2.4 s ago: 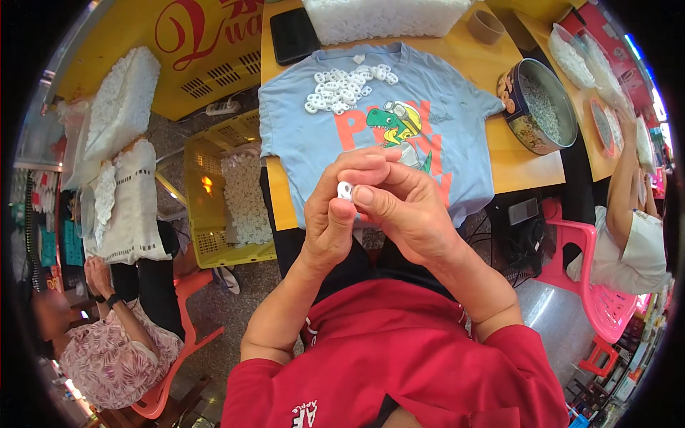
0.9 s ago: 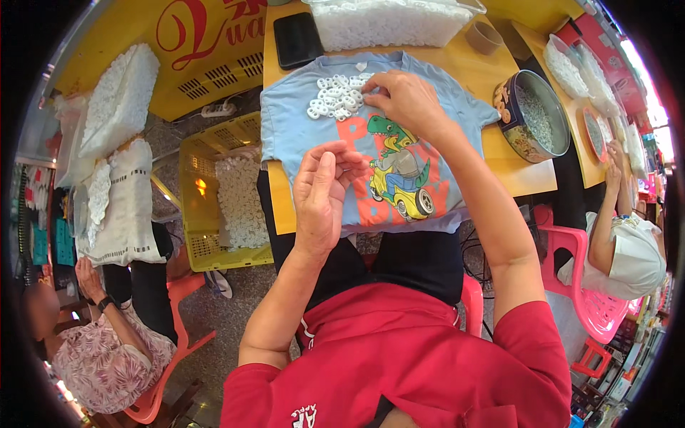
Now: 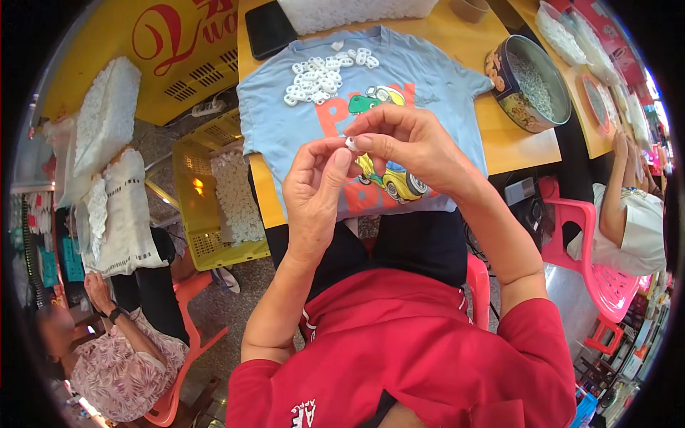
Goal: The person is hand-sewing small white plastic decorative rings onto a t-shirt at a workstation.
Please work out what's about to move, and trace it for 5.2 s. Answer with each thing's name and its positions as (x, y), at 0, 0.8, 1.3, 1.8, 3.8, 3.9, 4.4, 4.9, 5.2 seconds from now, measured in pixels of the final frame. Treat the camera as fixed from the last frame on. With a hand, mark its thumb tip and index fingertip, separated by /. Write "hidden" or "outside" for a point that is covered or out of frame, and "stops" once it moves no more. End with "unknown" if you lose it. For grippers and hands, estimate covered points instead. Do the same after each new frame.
small white plastic ring piece: (350, 142) (343, 146) (348, 148) (352, 151) (340, 153) (342, 154) (345, 156) stops
left hand: (339, 153)/(346, 143) (338, 154)/(338, 148) (344, 160)/(344, 152) (346, 159)/(347, 154) (335, 160)/(335, 150) stops
right hand: (360, 142)/(349, 136) (358, 150)/(345, 139) (359, 149)/(357, 150) (363, 153)/(362, 149) (437, 105)/(439, 98) (451, 99)/(453, 94) (423, 103)/(423, 99) (429, 71)/(430, 65) (427, 89)/(429, 84)

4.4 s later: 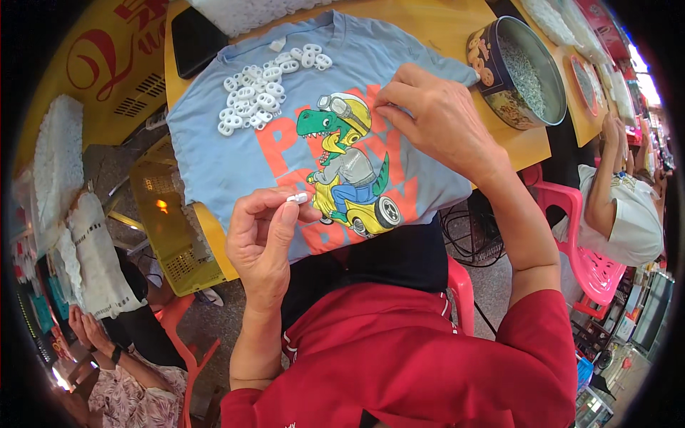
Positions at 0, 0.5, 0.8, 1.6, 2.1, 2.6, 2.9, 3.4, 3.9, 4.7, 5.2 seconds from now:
small white plastic ring piece: (298, 198) (298, 199) (299, 198) (301, 196) (301, 194) (301, 192) (301, 190) (295, 192) (299, 204) (308, 210) (305, 207)
right hand: (391, 109)/(391, 103) (398, 67)/(399, 59) (395, 91)/(398, 82) (380, 111)/(383, 104) (382, 96)/(384, 87) (385, 111)/(388, 102) (380, 105)/(384, 95) (324, 173)/(312, 161) (327, 188)/(315, 174) (325, 198)/(312, 192) (322, 197)/(314, 195)

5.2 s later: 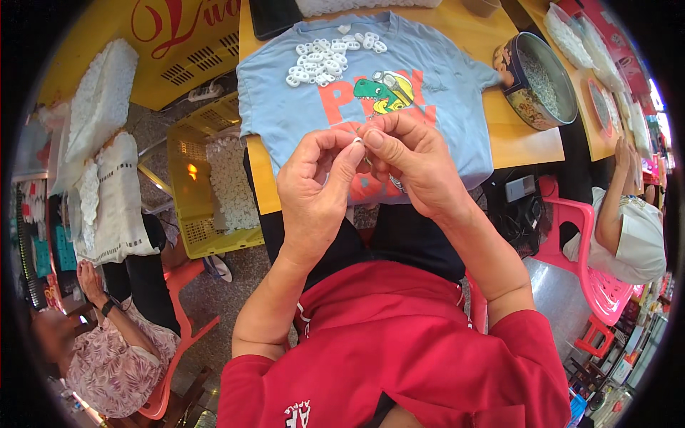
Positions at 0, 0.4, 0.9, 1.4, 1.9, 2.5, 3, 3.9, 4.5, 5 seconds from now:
small white plastic ring piece: (359, 140) (349, 131) (352, 136) (353, 144) (364, 160) (356, 161) (354, 154) (349, 153) (361, 168) (350, 150)
left hand: (357, 149)/(354, 142) (349, 139)/(348, 134) (349, 143)/(349, 139) (350, 148)/(353, 149) (352, 154)/(360, 161) (344, 150)/(350, 164) (341, 142)/(352, 163) (335, 136)/(348, 159) (345, 154)/(358, 176) (333, 134)/(346, 162)
right hand: (375, 132)/(366, 134) (372, 124)/(359, 125) (381, 130)/(366, 119) (375, 150)/(383, 139) (375, 157)/(384, 151) (361, 153)/(365, 156) (366, 147)/(367, 150) (372, 137)/(374, 137) (363, 158)/(374, 157) (366, 135)/(366, 149)

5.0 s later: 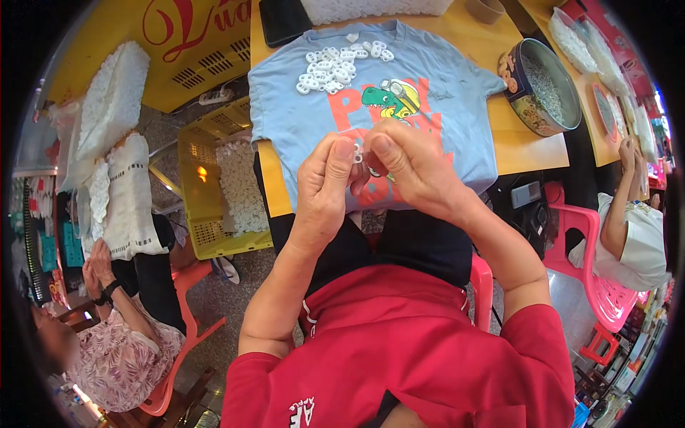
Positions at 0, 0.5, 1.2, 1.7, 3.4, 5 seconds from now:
small white plastic ring piece: (358, 156) (365, 163) (303, 137) (310, 142) hidden (341, 154)
white oval plastic ring piece: hidden hidden hidden (322, 94) (350, 136) (353, 138)
left hand: (342, 141)/(354, 167) (351, 151)/(361, 174) (285, 133)/(307, 153) (293, 138)/(314, 158) unknown
right hand: (373, 142)/(373, 156) (369, 154)/(372, 158) (310, 81)/(304, 71) (330, 93)/(318, 84) (364, 135)/(350, 123) (367, 136)/(352, 125)

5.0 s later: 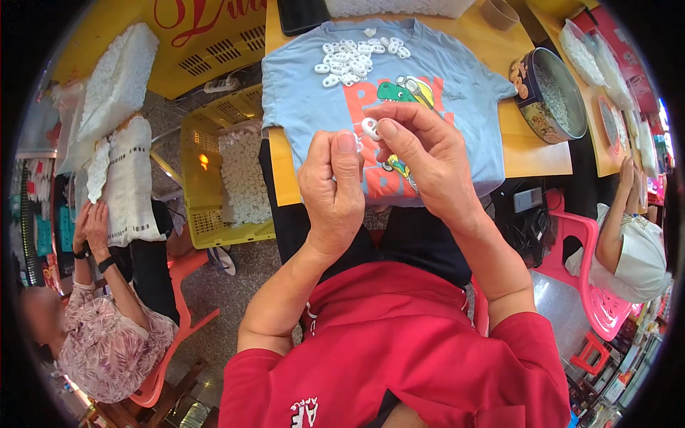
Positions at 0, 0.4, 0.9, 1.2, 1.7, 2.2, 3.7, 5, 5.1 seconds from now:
white oval plastic ring piece: (371, 128) (366, 130) (363, 131) (360, 131) (354, 130) (352, 134) (331, 138) (339, 148) (333, 142)
left hand: (346, 137)/(353, 157) (345, 137)/(355, 155) (348, 135)/(356, 155) (347, 134)/(356, 153) (340, 135)/(347, 160) (339, 140)/(341, 166) (318, 141)/(329, 160) (322, 159)/(362, 126) (316, 147)/(356, 123)
right hand: (386, 127)/(370, 115) (385, 124)/(361, 120) (379, 132)/(368, 117) (374, 139)/(363, 120) (364, 142)/(358, 124) (362, 146)/(357, 128) (347, 144)/(341, 128) (356, 155)/(345, 149) (353, 148)/(343, 143)

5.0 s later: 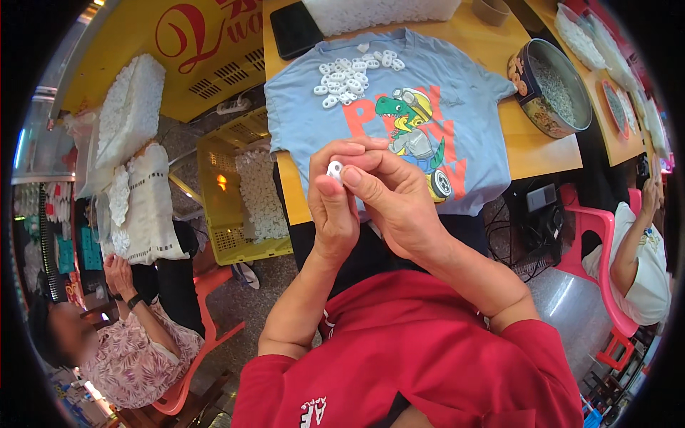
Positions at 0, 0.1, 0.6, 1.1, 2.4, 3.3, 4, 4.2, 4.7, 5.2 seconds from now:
white oval plastic ring piece: (335, 170) (331, 164) (340, 140) (349, 148) (371, 144) (365, 156) (448, 66) outside hidden hidden
left hand: (319, 183)/(356, 146) (313, 171)/(351, 143) (305, 155)/(336, 130) (340, 149)/(338, 158) (367, 159)/(367, 138) (361, 160)/(360, 169) (358, 155)/(359, 156) (347, 148)/(350, 145) (339, 143)/(351, 142) (321, 144)/(336, 162)
right hand: (352, 175)/(342, 171) (349, 169)/(340, 164) (356, 146)/(343, 136) (361, 153)/(350, 139) (380, 142)/(374, 141) (379, 162)/(369, 148) (460, 73)/(450, 67) outside outside (375, 90)/(372, 87)

